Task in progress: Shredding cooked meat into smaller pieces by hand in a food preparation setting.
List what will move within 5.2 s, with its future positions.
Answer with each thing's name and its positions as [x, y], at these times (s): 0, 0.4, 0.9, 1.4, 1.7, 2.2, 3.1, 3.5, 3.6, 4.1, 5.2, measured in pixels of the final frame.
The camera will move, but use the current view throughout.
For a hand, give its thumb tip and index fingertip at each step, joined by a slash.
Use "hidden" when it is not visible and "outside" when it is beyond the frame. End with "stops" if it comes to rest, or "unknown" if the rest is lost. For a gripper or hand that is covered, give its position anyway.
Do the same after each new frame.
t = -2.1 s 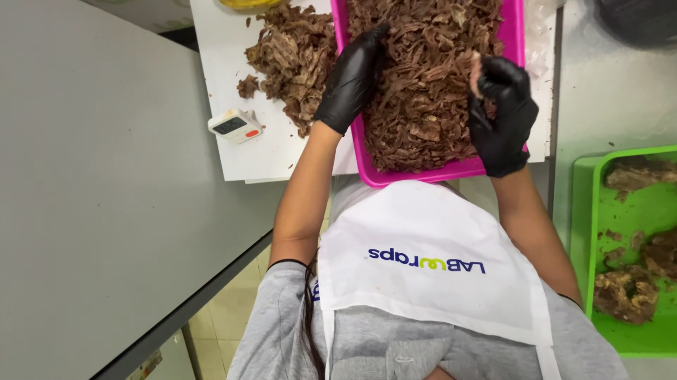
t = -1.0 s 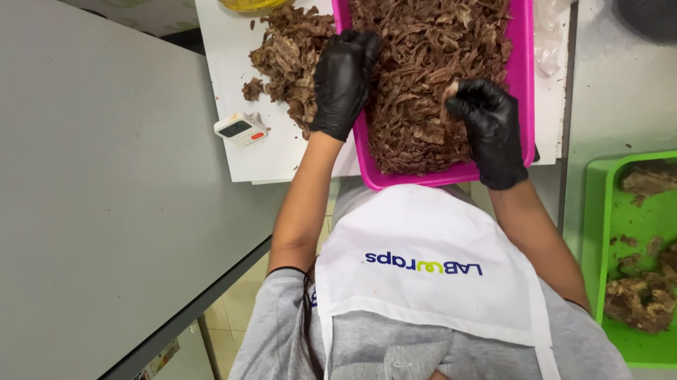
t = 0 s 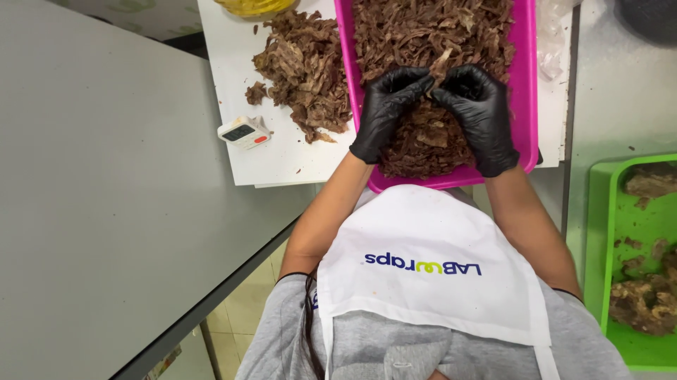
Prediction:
strip of cooked meat: [439, 69] [437, 73] [444, 70] [444, 68] [450, 73] [504, 68] [436, 93] [400, 101] hidden hidden hidden
pale fatty chunk of cooked meat: [432, 135] [432, 135] [432, 135] [432, 135] [432, 135] [432, 135] [432, 135] [442, 132] [449, 127] [452, 88] [441, 93]
left hand: [423, 84]/[427, 69] [430, 90]/[429, 79] [421, 82]/[428, 69] [428, 84]/[433, 70] [440, 84]/[438, 74] [359, 43]/[361, 28] [420, 97]/[432, 77] [401, 79]/[411, 77] [409, 86]/[414, 89] [441, 109]/[441, 90] [433, 110]/[430, 87]
right hand: [439, 89]/[445, 81] [439, 88]/[448, 82] [469, 72]/[480, 61] [446, 80]/[453, 71] [444, 88]/[447, 75] [506, 85]/[507, 78] [443, 106]/[449, 97] [442, 140]/[449, 116] [446, 141]/[452, 118] [458, 103]/[471, 84] [441, 113]/[455, 93]

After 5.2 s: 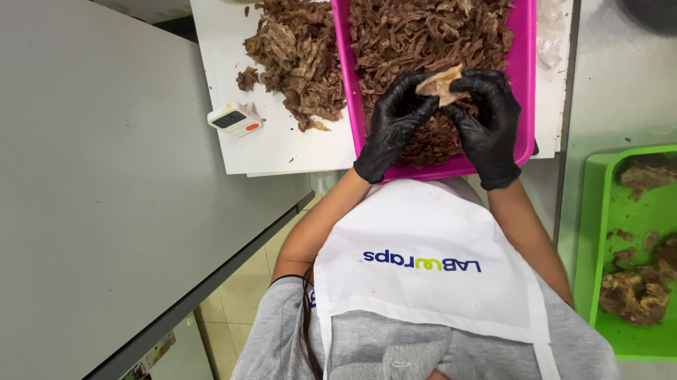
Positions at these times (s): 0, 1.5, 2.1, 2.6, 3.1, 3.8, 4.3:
pale fatty chunk of cooked meat: [443, 85] [432, 91] [455, 63] [484, 38] [462, 38] [451, 60] [456, 58]
left hand: [433, 102]/[430, 78] [389, 81]/[390, 58] [445, 38]/[455, 38] [454, 40]/[451, 35] [452, 52]/[454, 39] [451, 64]/[453, 51] [443, 60]/[443, 49]
right hand: [442, 106]/[458, 86] [449, 94]/[437, 79] [461, 50]/[456, 59] [512, 12]/[488, 30] [464, 42]/[469, 33] [460, 68]/[464, 56] [455, 77]/[459, 70]

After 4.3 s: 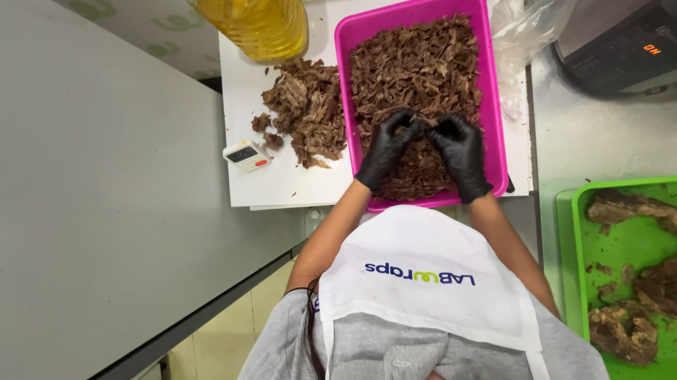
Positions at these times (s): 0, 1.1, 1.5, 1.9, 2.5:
pale fatty chunk of cooked meat: [425, 120] [417, 114] [403, 122] [406, 105] [413, 129]
left hand: [415, 123]/[415, 115] [409, 100]/[412, 90] [384, 85]/[399, 106] [384, 88]/[395, 87] [397, 111]/[406, 110]
right hand: [426, 136]/[429, 131] [419, 125]/[422, 113] [407, 145]/[414, 137] [423, 131]/[427, 114] [408, 143]/[419, 137]

